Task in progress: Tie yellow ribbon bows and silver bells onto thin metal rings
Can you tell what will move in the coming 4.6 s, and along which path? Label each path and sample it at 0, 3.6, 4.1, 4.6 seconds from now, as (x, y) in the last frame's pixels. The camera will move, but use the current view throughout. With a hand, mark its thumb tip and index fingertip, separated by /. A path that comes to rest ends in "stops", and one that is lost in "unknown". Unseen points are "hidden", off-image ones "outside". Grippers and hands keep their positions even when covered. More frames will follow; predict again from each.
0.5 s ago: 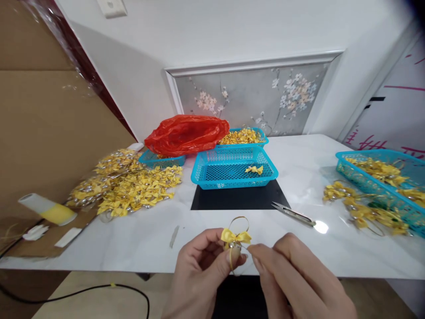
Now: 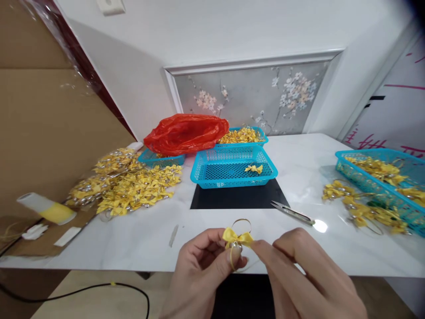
left hand: (244, 247)/(239, 240) (227, 256)/(240, 246) (235, 255)/(241, 247) (239, 250)/(241, 241)

